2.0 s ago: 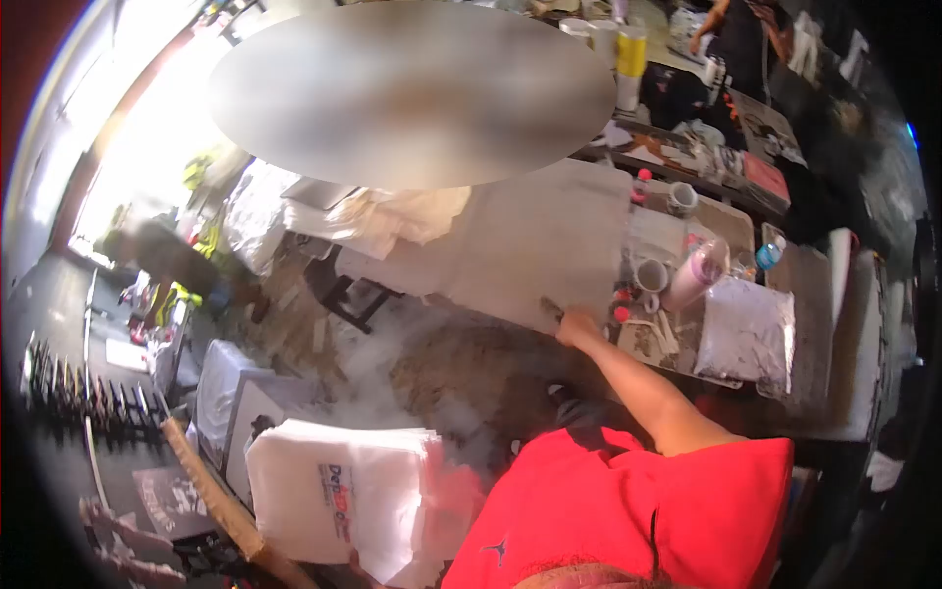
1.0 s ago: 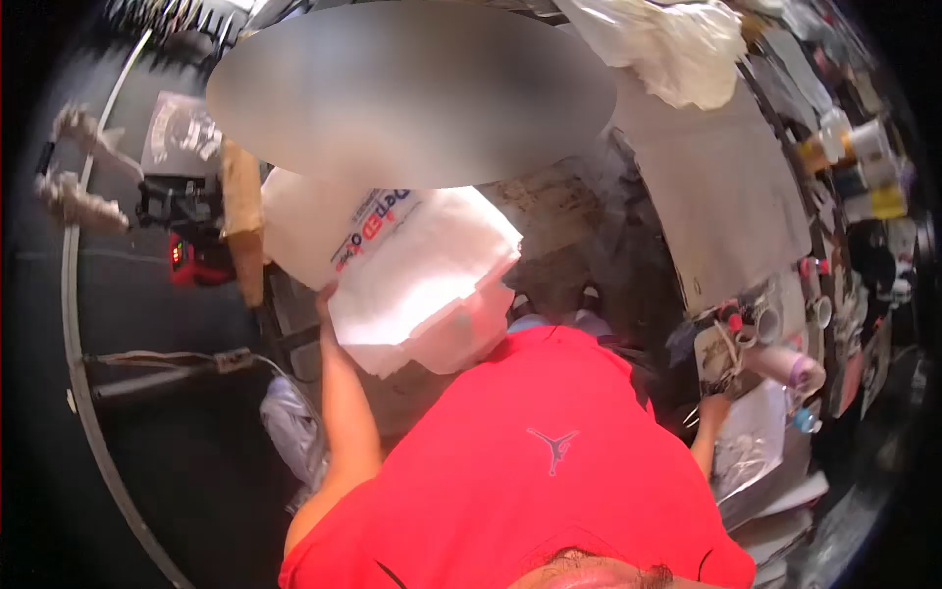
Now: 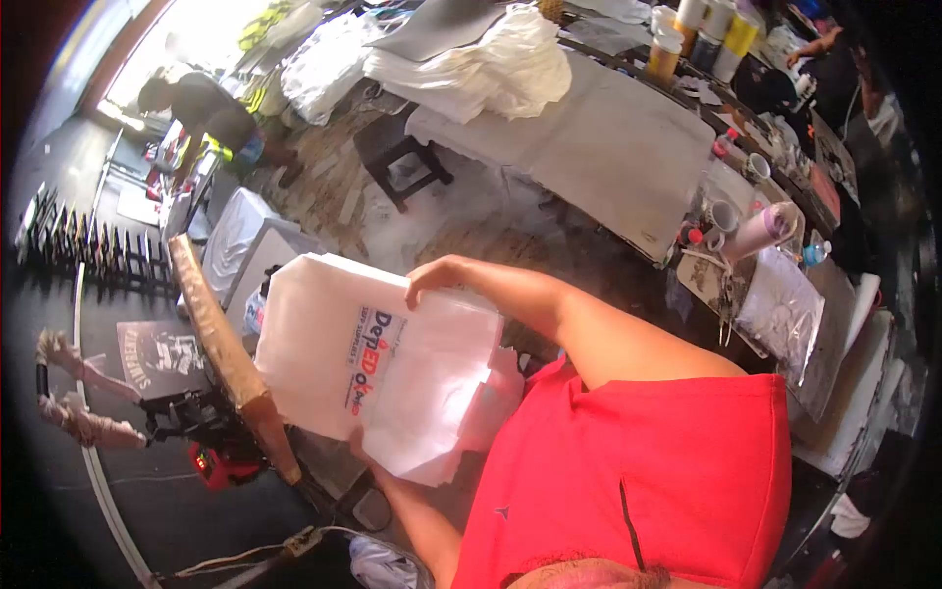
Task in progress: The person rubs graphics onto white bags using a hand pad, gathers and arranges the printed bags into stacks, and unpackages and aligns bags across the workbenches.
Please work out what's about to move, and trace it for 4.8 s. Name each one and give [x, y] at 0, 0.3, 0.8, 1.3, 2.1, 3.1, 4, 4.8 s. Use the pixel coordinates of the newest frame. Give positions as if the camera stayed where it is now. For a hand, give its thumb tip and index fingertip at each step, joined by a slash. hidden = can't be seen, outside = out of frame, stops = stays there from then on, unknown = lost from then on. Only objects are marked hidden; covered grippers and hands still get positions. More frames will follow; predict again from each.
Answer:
thick stack of printed white bags: [383, 365] [419, 313] [593, 108] [618, 131] [619, 122] [621, 123] [622, 126] [640, 122]
orange jar with white lid: [665, 54] [665, 54] [665, 54] [665, 54] [666, 53] [737, 79] stops
left hand: [366, 423]/[380, 410] [371, 389]/[379, 376] [510, 88]/[520, 86] [570, 98]/[566, 102] [581, 98]/[573, 101] [581, 98]/[573, 100] [578, 90]/[575, 101] [549, 124]/[559, 108]
right hand: [411, 304]/[404, 302] [501, 272]/[473, 249] [705, 150]/[694, 126] [669, 154]/[673, 155] [658, 64]/[677, 58] [725, 86]/[747, 94] [678, 134]/[668, 142] [694, 123]/[685, 129]

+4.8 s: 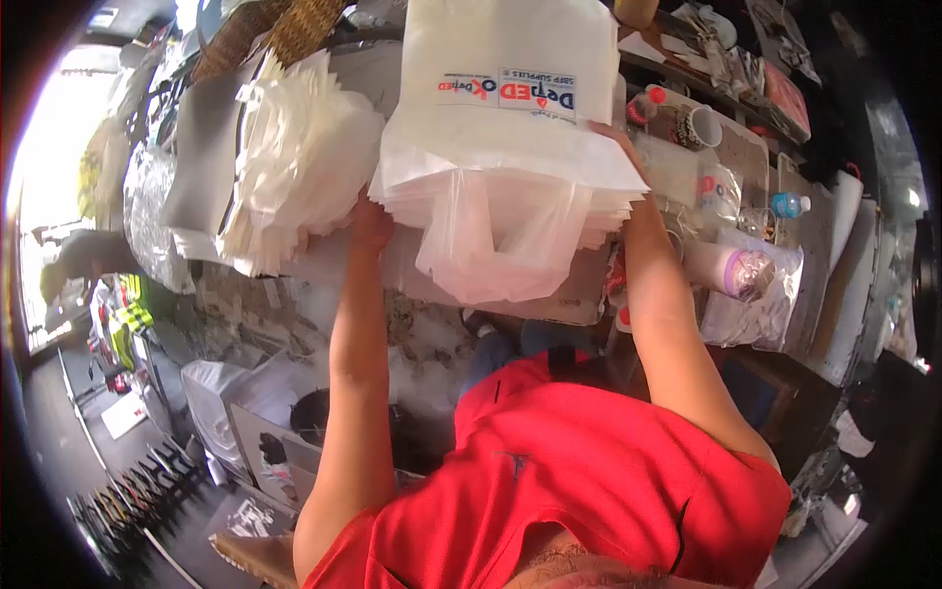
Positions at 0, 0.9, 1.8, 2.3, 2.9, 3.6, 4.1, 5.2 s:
thick stack of printed white bags: [508, 125] [495, 131] [494, 140] [487, 141] [487, 130] stops
stack of white bags topped with gray mat: [265, 162] [265, 162] [265, 162] [265, 162] [265, 162] [265, 162] [221, 179] [244, 173]
left hand: [387, 208]/[389, 175] [411, 245]/[440, 237] [402, 257]/[408, 246] [415, 268]/[428, 266] [210, 254]/[208, 256] [209, 247]/[212, 256] [220, 299]/[212, 290] [232, 251]/[261, 230]

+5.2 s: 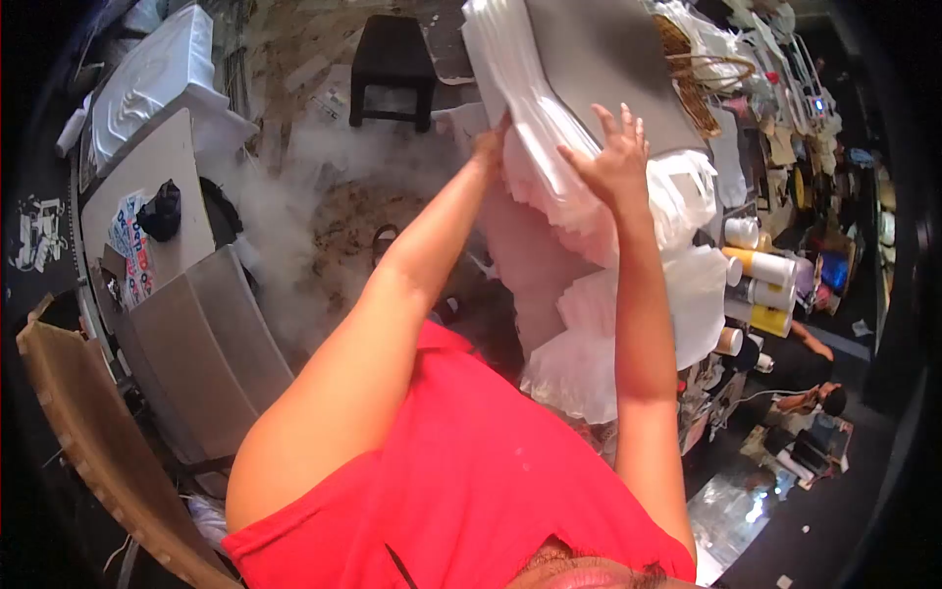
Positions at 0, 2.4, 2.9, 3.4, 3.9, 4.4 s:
stack of white bags topped with gray mat: [596, 118] outside outside hidden hidden hidden
tied bundle of blank white bags: hidden hidden hidden [107, 46] [142, 93] [143, 87]
left hand: [511, 107]/[516, 127] [170, 65]/[179, 71] outside [97, 157]/[90, 154] [132, 131]/[132, 163] [129, 153]/[132, 167]

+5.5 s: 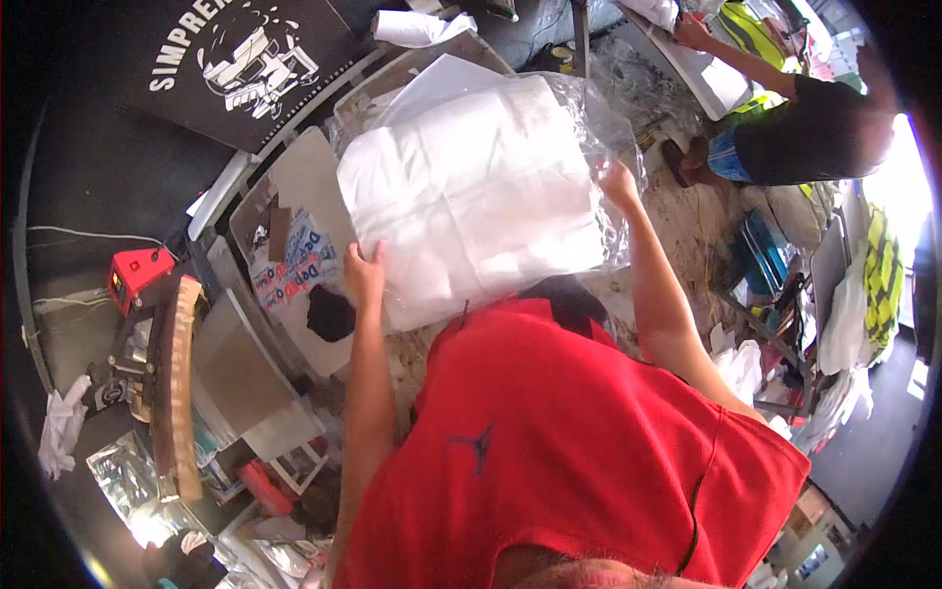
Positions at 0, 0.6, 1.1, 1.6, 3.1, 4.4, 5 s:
clear plastic wrapping bag: [493, 199] [486, 205] [475, 206] [482, 201] [823, 363] hidden hidden
tied bundle of blank white bags: [471, 203] [468, 205] [468, 205] [466, 205] [814, 400] [573, 158] [450, 167]
left hand: [378, 238]/[356, 241] [344, 253]/[345, 263] [348, 252]/[345, 266] [350, 257]/[353, 262] [436, 234]/[444, 221] [504, 260]/[513, 250] [448, 258]/[442, 252]
right hand: [589, 172]/[599, 163] [586, 147]/[581, 131] [585, 132]/[603, 114] [558, 178]/[551, 171] [891, 361]/[892, 356] outside [381, 242]/[383, 231]

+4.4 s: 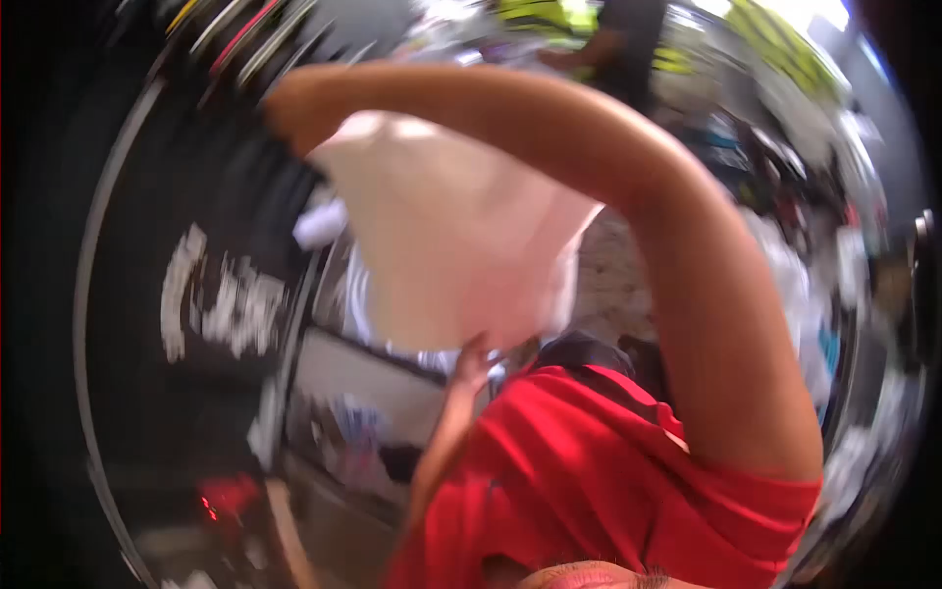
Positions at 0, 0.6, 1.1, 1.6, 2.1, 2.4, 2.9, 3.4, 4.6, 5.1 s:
tied bundle of blank white bags: [456, 236] [413, 299] [410, 307] [413, 285] stops
loose pile of printed white bags: [757, 329] [757, 329] [757, 329] [747, 341] [761, 326] [776, 318] [771, 327] stops
left hand: [490, 338]/[494, 327] [449, 365]/[444, 364] [416, 334]/[399, 327] [445, 319]/[435, 321] [445, 319]/[434, 323] [445, 318]/[434, 323] [444, 315]/[434, 318] stops
right hand: [297, 147]/[302, 133] [385, 380]/[383, 372] [711, 296]/[727, 288] [741, 416]/[730, 438] [782, 410]/[781, 405] [825, 386]/[827, 381] [810, 407]/[806, 409] [708, 369]/[748, 360] [720, 354]/[763, 352] [728, 353]/[761, 335]

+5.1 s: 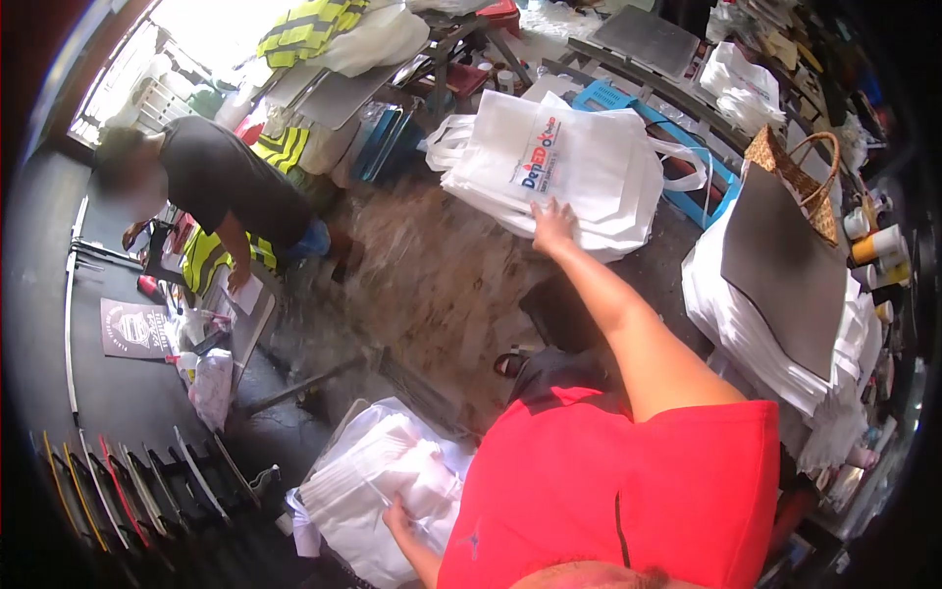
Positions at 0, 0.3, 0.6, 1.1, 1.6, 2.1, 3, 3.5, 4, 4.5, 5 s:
loose pile of printed white bags: [548, 169] [548, 169] [548, 169] [543, 165] [546, 159] [555, 162] [557, 119] [530, 125] [512, 153] [481, 137] [412, 47]
single printed white tote bag: [620, 133] [620, 133] [620, 133] [620, 133] [620, 133] [620, 133] [620, 133] [620, 133] [620, 133] [586, 139] [565, 75]
left hand: [397, 488]/[400, 501] [399, 491]/[400, 503] [385, 484]/[389, 498] [354, 382]/[355, 394] [467, 172]/[452, 169] [502, 163]/[496, 167] [531, 84]/[541, 91] [477, 135]/[499, 118] [455, 121]/[466, 134] [430, 98]/[438, 101] [392, 25]/[395, 18]
right hand: [540, 244]/[537, 196] [544, 228]/[540, 193] [544, 217]/[541, 188] [584, 161]/[584, 152] [585, 162]/[586, 155] [586, 172]/[588, 157] [535, 111]/[573, 88] [492, 111]/[505, 108] [464, 134]/[477, 141] [631, 122]/[641, 115] [628, 60]/[622, 52]

